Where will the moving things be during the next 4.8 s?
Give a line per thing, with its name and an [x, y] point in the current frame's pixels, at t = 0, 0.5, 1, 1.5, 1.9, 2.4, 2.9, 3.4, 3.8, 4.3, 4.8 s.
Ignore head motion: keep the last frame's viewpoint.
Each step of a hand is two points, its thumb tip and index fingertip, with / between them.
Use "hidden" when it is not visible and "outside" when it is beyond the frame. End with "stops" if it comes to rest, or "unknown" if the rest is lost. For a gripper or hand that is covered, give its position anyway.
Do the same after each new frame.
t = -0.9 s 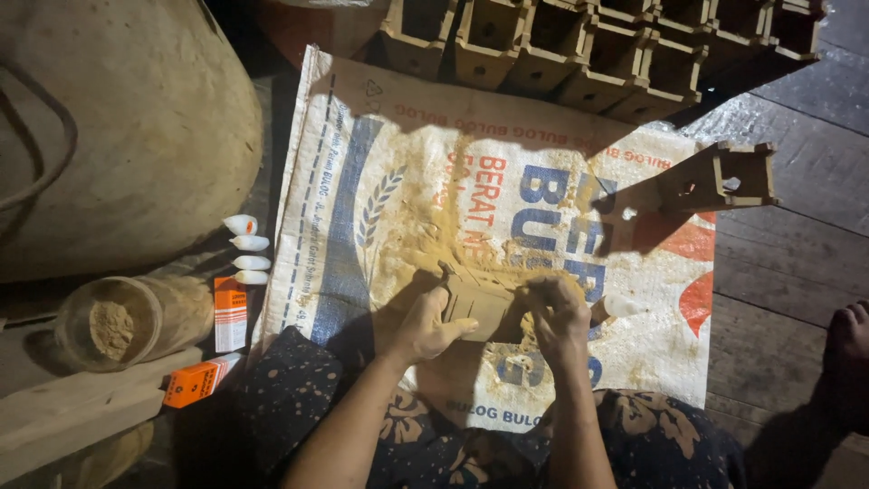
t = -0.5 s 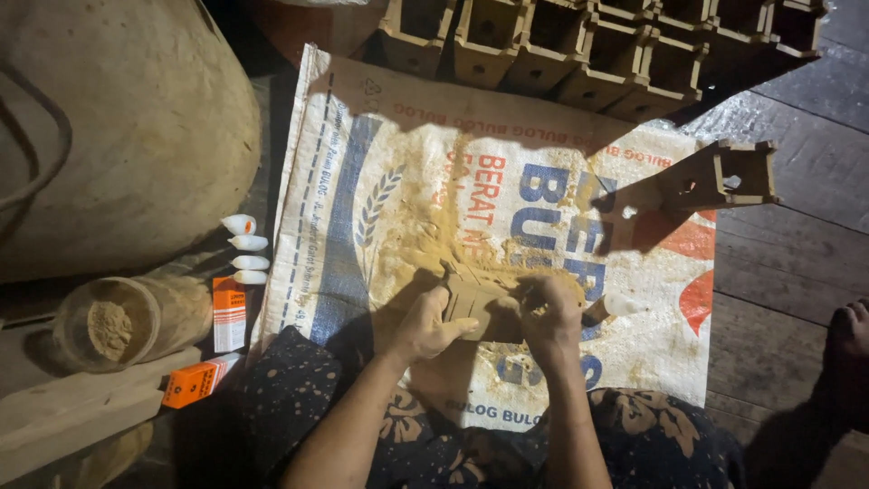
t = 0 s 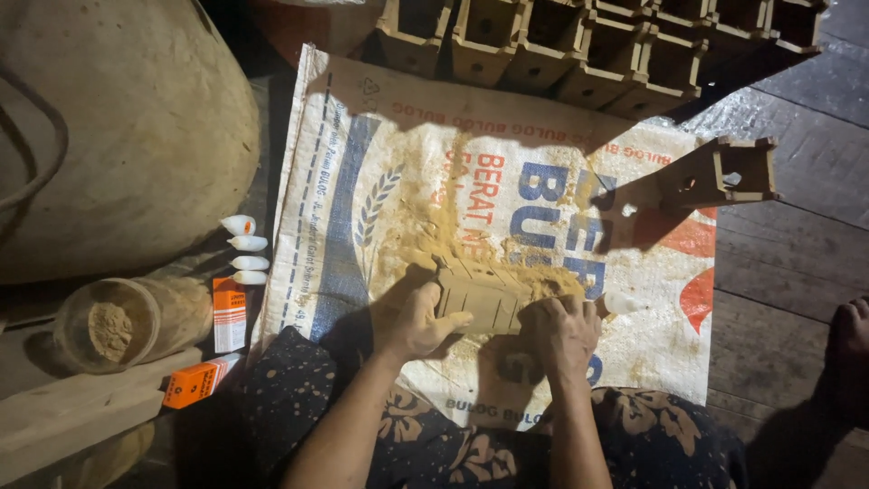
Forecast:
left hand: [466, 318]/[459, 314] [469, 323]/[453, 319] [467, 326]/[453, 319] [472, 329]/[455, 321] [470, 318]/[456, 312] [475, 324]/[460, 317] [483, 329]/[463, 324] [481, 328]/[464, 322] [472, 318]/[460, 315] [475, 324]/[460, 320] [477, 327]/[469, 321]
right hand: [536, 308]/[540, 308] [526, 308]/[531, 303] [534, 300]/[538, 291] [523, 295]/[533, 283] [536, 305]/[541, 307] [521, 297]/[521, 297] [508, 289]/[513, 282] [512, 281]/[514, 272] [536, 307]/[542, 307] [499, 293]/[501, 292] [506, 282]/[506, 279]

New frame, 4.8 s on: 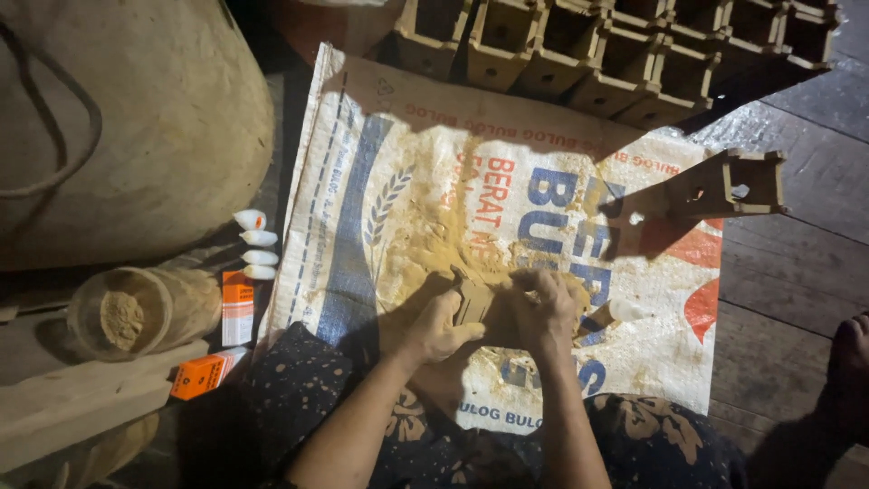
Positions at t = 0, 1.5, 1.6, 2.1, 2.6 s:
right hand: [514, 286]/[514, 284] [509, 286]/[510, 280] [502, 287]/[503, 280] [566, 294]/[565, 294] [570, 296]/[569, 303]

